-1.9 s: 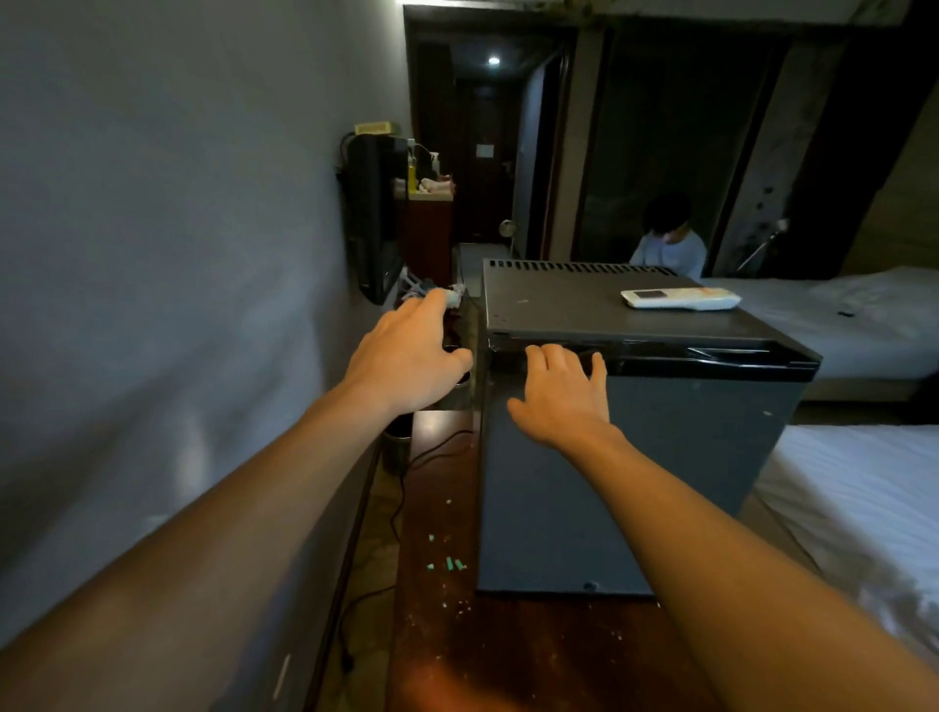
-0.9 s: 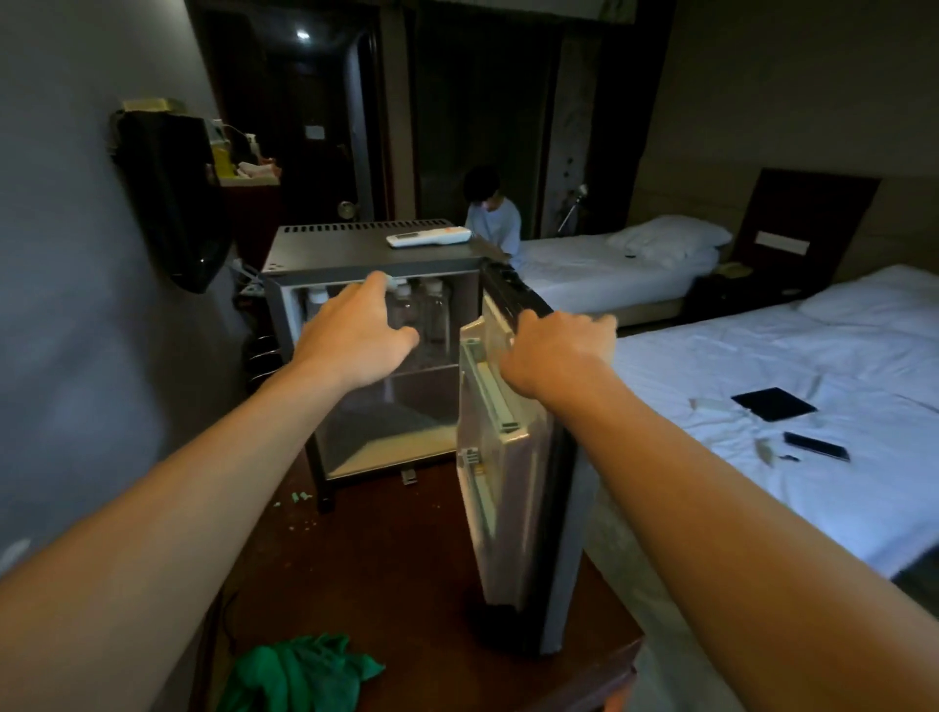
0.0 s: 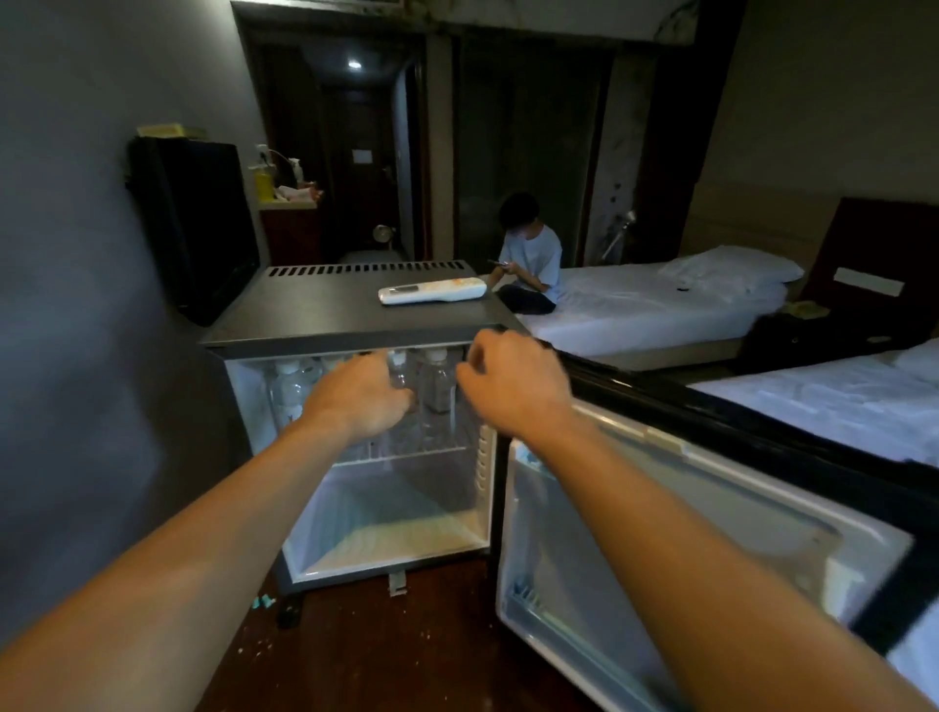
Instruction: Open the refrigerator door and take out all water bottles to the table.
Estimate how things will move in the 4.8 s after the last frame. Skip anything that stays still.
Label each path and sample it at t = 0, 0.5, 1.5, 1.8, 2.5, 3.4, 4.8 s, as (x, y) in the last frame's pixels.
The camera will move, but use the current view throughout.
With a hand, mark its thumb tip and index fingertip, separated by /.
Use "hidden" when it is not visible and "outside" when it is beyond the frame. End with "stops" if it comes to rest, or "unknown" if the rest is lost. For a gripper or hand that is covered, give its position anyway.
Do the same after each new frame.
clear water bottle: (401, 386) (399, 391) (290, 537) (197, 632) (181, 657) hidden (188, 657)
clear water bottle: (437, 386) (436, 383) (346, 542) (265, 610) (229, 648) (236, 626) (236, 626)
clear water bottle: (289, 396) (289, 396) (289, 396) (289, 396) (289, 396) (304, 410) (243, 703)
clear water bottle: (332, 373) (332, 373) (332, 373) (332, 373) (332, 373) (341, 403) (294, 680)
left hand: (418, 391)/(397, 380) (404, 389)/(398, 387) (320, 501)/(284, 498) (214, 593)/(192, 587) (176, 615)/(178, 590) (313, 397)/(297, 380) (224, 681)/(223, 653)
right hand: (458, 360)/(475, 361) (423, 389)/(450, 364) (322, 502)/(354, 487) (258, 592)/(273, 565) (214, 624)/(227, 600) (330, 387)/(353, 372) (287, 659)/(294, 625)

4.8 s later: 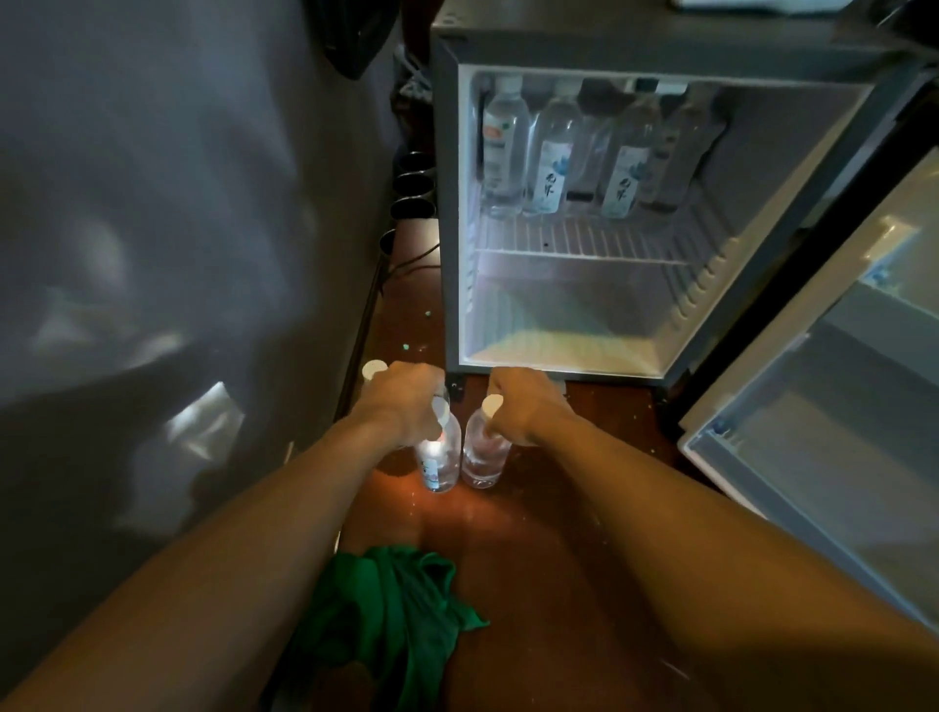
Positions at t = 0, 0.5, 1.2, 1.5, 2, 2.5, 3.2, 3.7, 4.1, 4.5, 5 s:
clear water bottle: (503, 147) (503, 147) (503, 147) (517, 171) (529, 161) (560, 276) (525, 479) (518, 493) (518, 485) stops
clear water bottle: (553, 151) (553, 151) (553, 151) (553, 167) (577, 162) (635, 286) (607, 477) (570, 500) (577, 491) stops
left hand: (435, 430)/(438, 406) (437, 423)/(453, 390) (568, 143)/(538, 128) (533, 118)/(523, 132) (553, 129)/(527, 128) (620, 215)/(588, 207) (546, 449)/(534, 424) (514, 478)/(521, 449) (552, 419)/(546, 404) (608, 190)/(605, 182) (664, 147)/(631, 152)
right hand: (487, 427)/(490, 399) (477, 432)/(496, 407) (594, 175)/(608, 167) (569, 128)/(570, 137) (562, 136)/(582, 136) (601, 232)/(628, 227) (597, 448)/(605, 423) (558, 484)/(566, 457) (560, 444)/(596, 449) (671, 214)/(673, 227) (699, 136)/(710, 142)

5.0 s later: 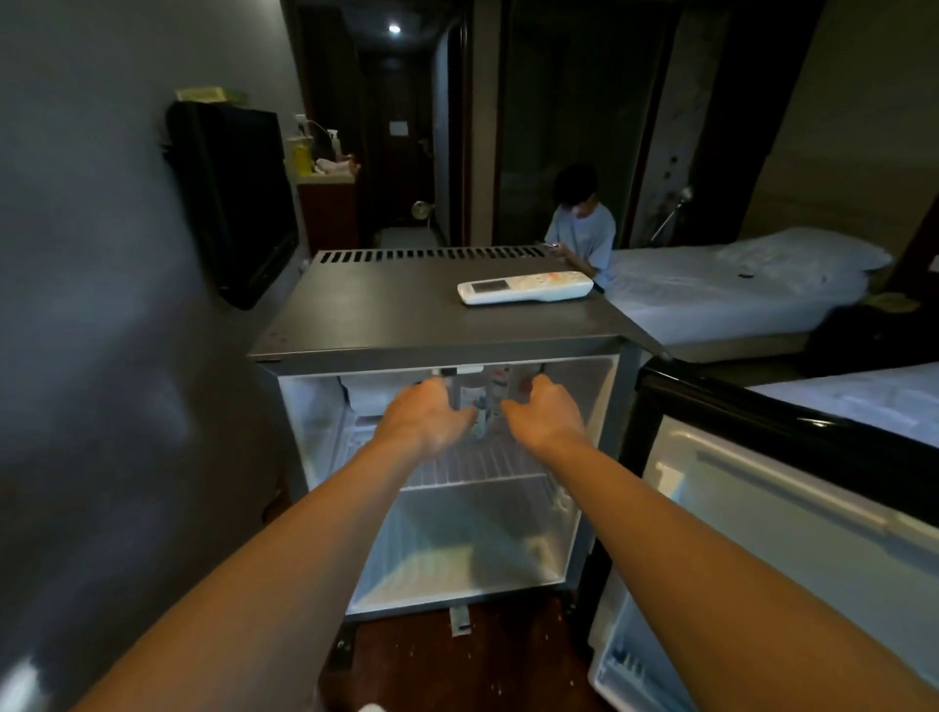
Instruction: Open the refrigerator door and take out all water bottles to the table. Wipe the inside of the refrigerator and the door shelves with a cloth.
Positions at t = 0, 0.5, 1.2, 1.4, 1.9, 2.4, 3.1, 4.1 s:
clear water bottle: (472, 402) (477, 416) (442, 517) (434, 552) outside outside outside outside
clear water bottle: (514, 389) (508, 406) (503, 526) (500, 548) outside outside outside outside
left hand: (480, 409)/(458, 408) (478, 368)/(466, 372) (483, 443)/(439, 454) (472, 489)/(431, 495) outside outside outside outside
right hand: (505, 396)/(520, 393) (511, 389)/(515, 394) (462, 445)/(500, 458) (467, 492)/(505, 482) (541, 675)/(588, 647) outside outside outside

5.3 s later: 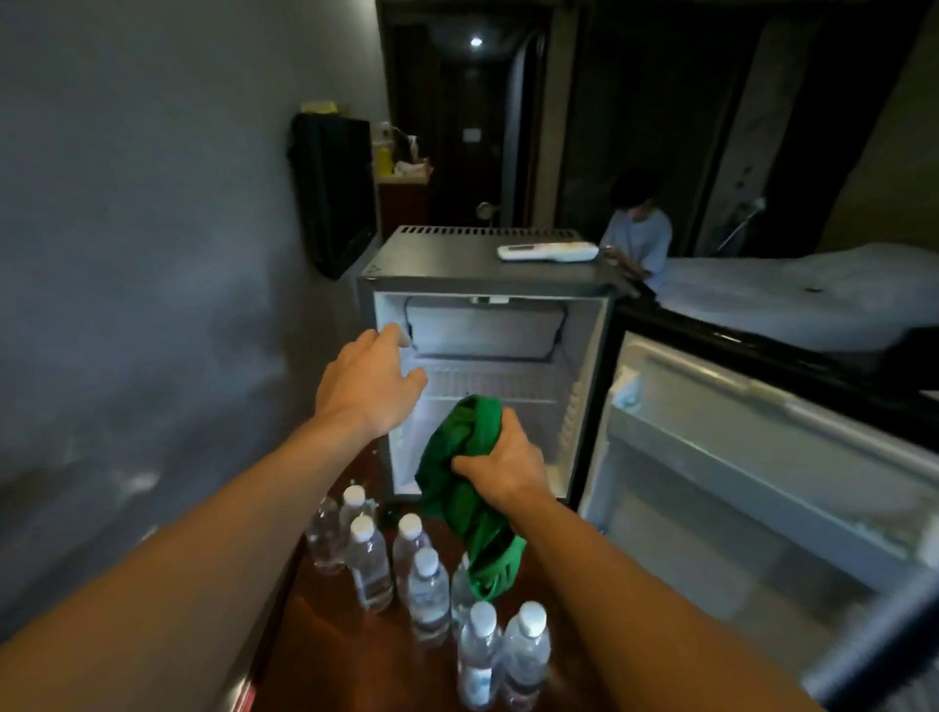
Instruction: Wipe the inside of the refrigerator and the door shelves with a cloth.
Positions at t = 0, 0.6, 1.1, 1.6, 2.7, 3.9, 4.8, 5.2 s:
green cloth: (469, 487) (482, 355) (426, 319) (429, 325) (477, 334) (489, 349) (509, 360) (507, 352)
left hand: (421, 364)/(407, 342) (448, 264)/(433, 247) (464, 262)/(459, 255) (463, 261)/(461, 255) (461, 260)/(458, 254) (456, 258)/(447, 259) stops
right hand: (451, 460)/(483, 427) (495, 381)/(519, 367) (420, 365)/(437, 354) (428, 388)/(420, 365) (481, 375)/(487, 354) (499, 380)/(507, 367) (527, 379)/(528, 369) (526, 359)/(529, 363)

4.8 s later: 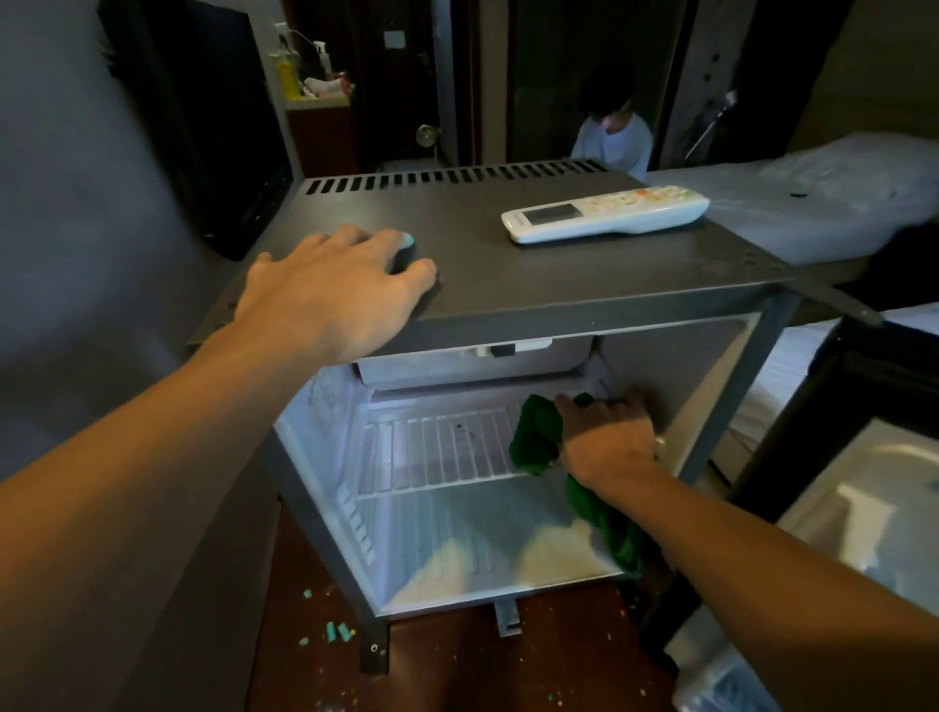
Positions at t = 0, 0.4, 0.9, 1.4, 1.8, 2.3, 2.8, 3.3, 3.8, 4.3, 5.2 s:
green cloth: (572, 462) (558, 438) (554, 454) (340, 463) (333, 456) (363, 463) (371, 466) (337, 459) (365, 465) (363, 460) (355, 434)
right hand: (568, 429)/(562, 404) (557, 387)/(559, 388) (542, 439)/(553, 410) (308, 358)/(299, 359) (313, 406)/(324, 381) (341, 363)/(349, 383) (351, 383)/(364, 383) (308, 445)/(327, 404) (339, 387)/(346, 390) (340, 354)/(342, 382) (334, 410)/(345, 386)

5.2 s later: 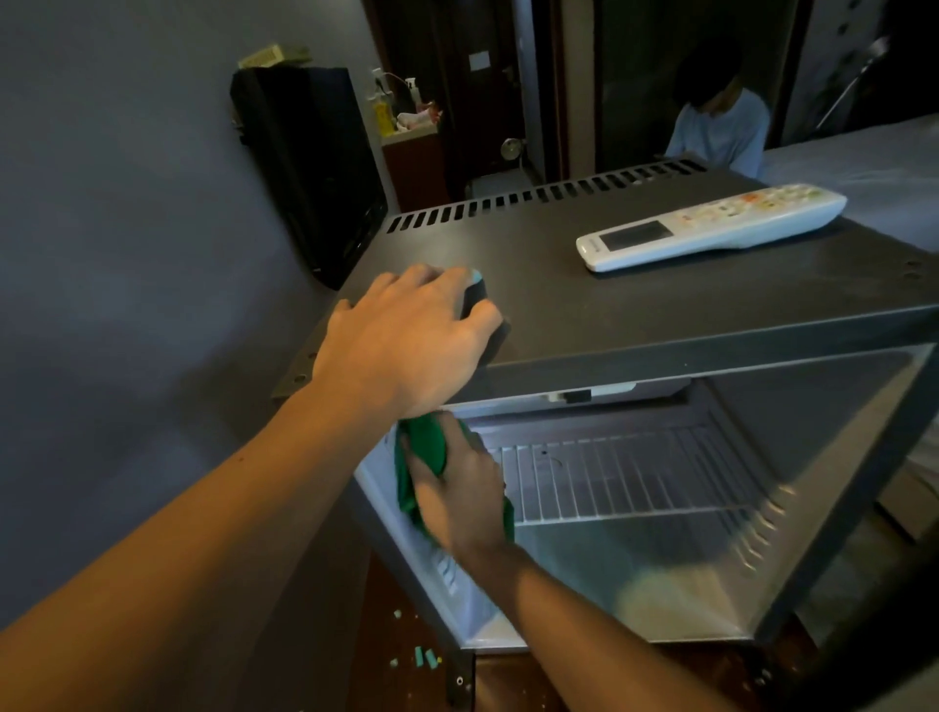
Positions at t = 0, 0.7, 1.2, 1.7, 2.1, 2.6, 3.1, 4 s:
green cloth: (433, 470) (435, 502) (432, 501) (439, 485) (534, 463) (651, 423) (645, 435) (687, 390)
left hand: (491, 291)/(483, 263) (489, 289)/(479, 261) (490, 291)/(482, 261) (483, 287)/(476, 260) (465, 294)/(461, 285) (623, 518)/(624, 490) (579, 469)/(563, 422) (580, 470)/(565, 425)
right hand: (412, 445)/(423, 419) (415, 384)/(416, 417) (388, 392)/(375, 412) (419, 441)/(431, 407) (525, 458)/(515, 410) (624, 487)/(642, 414) (645, 510)/(632, 440) (675, 403)/(656, 368)

